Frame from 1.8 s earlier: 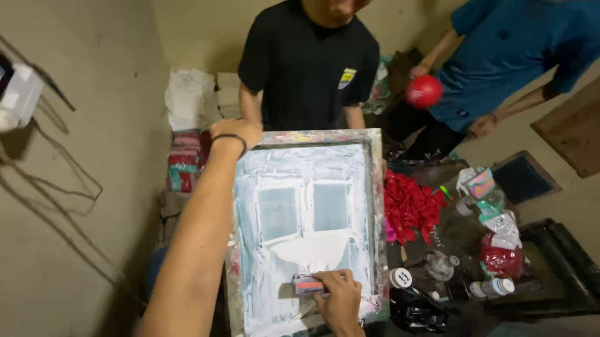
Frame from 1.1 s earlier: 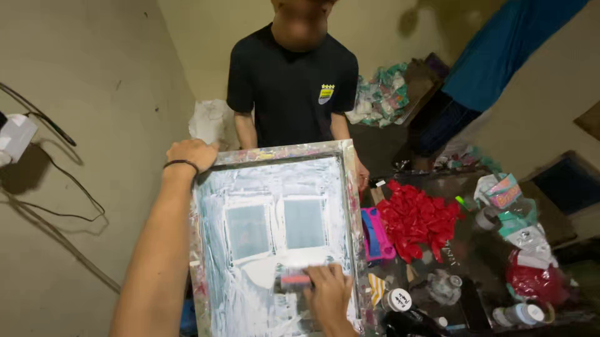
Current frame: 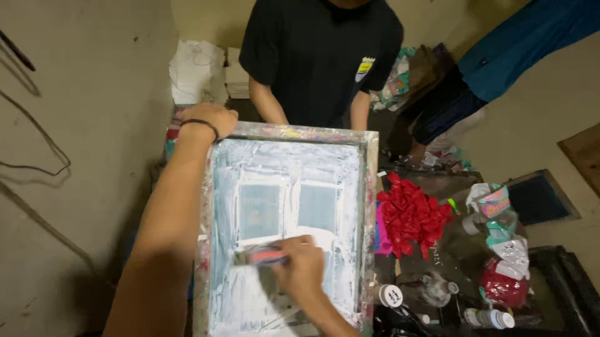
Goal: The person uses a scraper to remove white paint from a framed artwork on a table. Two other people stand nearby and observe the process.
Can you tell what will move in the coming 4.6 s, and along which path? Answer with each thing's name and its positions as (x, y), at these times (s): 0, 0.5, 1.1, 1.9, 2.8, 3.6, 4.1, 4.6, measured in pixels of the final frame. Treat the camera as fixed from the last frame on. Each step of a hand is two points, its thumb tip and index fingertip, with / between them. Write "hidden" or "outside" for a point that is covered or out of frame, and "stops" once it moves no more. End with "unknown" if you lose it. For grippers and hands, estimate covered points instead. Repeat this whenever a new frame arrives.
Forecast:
small squeegee scraper with red stripe: (268, 256) (290, 303) (317, 287) (296, 286) (310, 302) (318, 214) (307, 192) (267, 250)
left hand: (233, 111)/(222, 119) (234, 111)/(226, 116) (233, 108)/(226, 117) (232, 104)/(227, 112) (232, 109)/(225, 117) (235, 117)/(228, 125) (238, 141)/(233, 149) (238, 126)/(234, 134)
right hand: (274, 261)/(270, 244) (300, 306)/(295, 290) (314, 298)/(319, 280) (293, 290)/(292, 283) (313, 312)/(312, 295) (325, 226)/(325, 210) (308, 199)/(310, 191) (270, 258)/(271, 239)

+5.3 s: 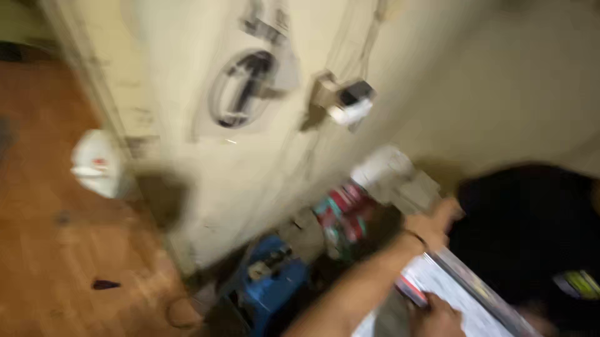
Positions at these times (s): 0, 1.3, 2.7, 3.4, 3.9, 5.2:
paint-covered screen printing frame: (441, 314) outside outside outside outside outside
small squeegee scraper with red stripe: (412, 292) outside outside outside outside outside
left hand: (443, 237)/(432, 243) (430, 228)/(419, 229) (436, 226)/(423, 227) (438, 232)/(421, 235) (430, 225)/(411, 228) (422, 233)/(408, 234)
right hand: (407, 303)/(423, 292) outside outside outside outside outside

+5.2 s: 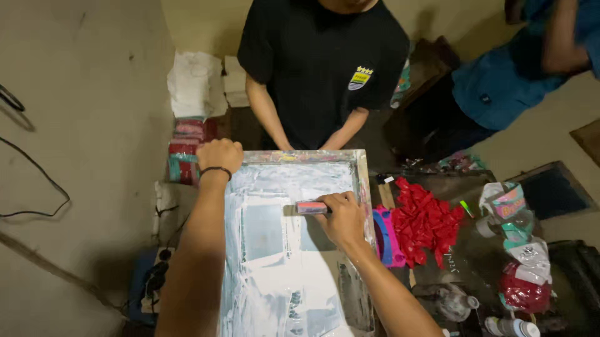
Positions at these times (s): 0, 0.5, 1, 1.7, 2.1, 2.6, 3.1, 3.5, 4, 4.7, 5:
small squeegee scraper with red stripe: (313, 208) (311, 268) (256, 227) (255, 205) (257, 244) (304, 255) (329, 334) (344, 308) outside outside (300, 316)
left hand: (234, 144)/(229, 153) (237, 153)/(233, 161) (231, 132)/(226, 142) (238, 141)/(236, 151) (239, 159)/(239, 162) (240, 139)/(231, 143) (230, 127)/(222, 137) (213, 127)/(208, 138) (217, 126)/(210, 136) (227, 127)/(220, 141) (228, 130)/(221, 141)
right hand: (318, 215)/(317, 204) (316, 276)/(318, 264) (270, 233)/(262, 214) (264, 214)/(261, 201) (273, 249)/(266, 233) (295, 260)/(303, 249) outside/(333, 321) (346, 317)/(347, 302) outside outside (301, 320)/(304, 310)

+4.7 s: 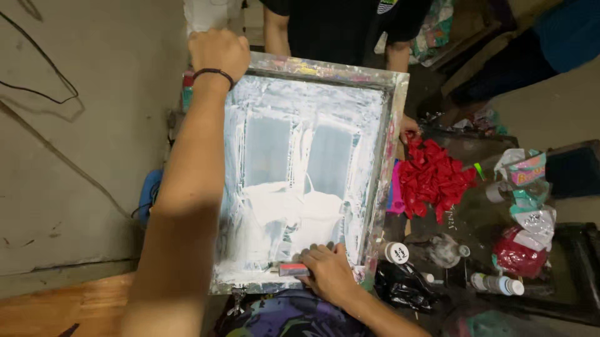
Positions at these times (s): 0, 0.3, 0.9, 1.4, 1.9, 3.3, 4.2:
small squeegee scraper with red stripe: (295, 269) (292, 238) (321, 215) (331, 232) (328, 243) (297, 262) (314, 252)
left hand: (237, 36)/(228, 54) (238, 41)/(230, 55) (244, 45)/(231, 53) (235, 47)/(225, 67) (231, 46)/(223, 63) (230, 40)/(220, 51) (238, 39)/(230, 53)
right hand: (298, 275)/(300, 263) (293, 241)/(297, 233) (324, 225)/(323, 203) (327, 240)/(341, 224) (322, 250)/(330, 235) (310, 270)/(305, 251) (324, 265)/(318, 242)

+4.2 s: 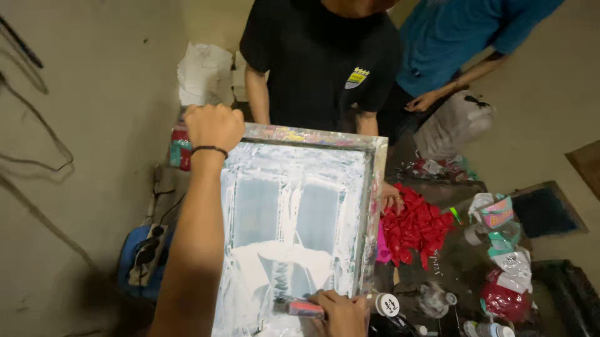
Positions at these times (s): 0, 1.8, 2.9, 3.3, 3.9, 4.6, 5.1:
small squeegee scraper with red stripe: (307, 308) (324, 298) (315, 198) (305, 198) (257, 258) (257, 188) (247, 245)
left hand: (232, 112)/(224, 122) (228, 116)/(219, 128) (236, 117)/(230, 129) (241, 138)/(235, 147) (240, 123)/(238, 129) (242, 126)/(238, 134) (242, 142)/(240, 148)
right hand: (317, 321)/(310, 296) (332, 309)/(324, 289) (325, 207)/(320, 191) (314, 206)/(313, 199) (280, 257)/(268, 243) (271, 195)/(267, 183) (265, 245)/(256, 230)

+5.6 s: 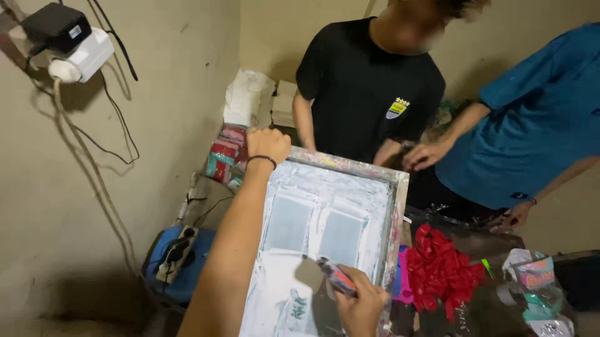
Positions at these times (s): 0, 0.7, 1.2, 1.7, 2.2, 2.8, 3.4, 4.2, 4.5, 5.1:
paint-covered screen printing frame: (314, 255) (300, 259) (311, 260) (316, 263) (308, 260) (310, 252) (309, 246) (307, 242) (308, 247) (307, 255)
small squeegee scraper with red stripe: (337, 278) (369, 301) (380, 297) (376, 300) (375, 295) (371, 294) (370, 292) (368, 289) (371, 289) (375, 297)
left hand: (284, 135)/(277, 143) (269, 129)/(256, 137) (281, 131)/(268, 137) (288, 135)/(276, 139) (282, 133)/(273, 139) (279, 132)/(265, 138) (273, 132)/(262, 142) (272, 130)/(261, 142) (277, 133)/(265, 142) (272, 133)/(262, 145)
right hand: (333, 282)/(335, 268) (362, 306)/(376, 290) (374, 304)/(378, 306) (371, 300)/(377, 300) (372, 298)/(374, 298) (366, 296)/(371, 295) (366, 294)/(371, 291) (364, 292)/(369, 289) (366, 293)/(371, 294) (370, 299)/(372, 298)

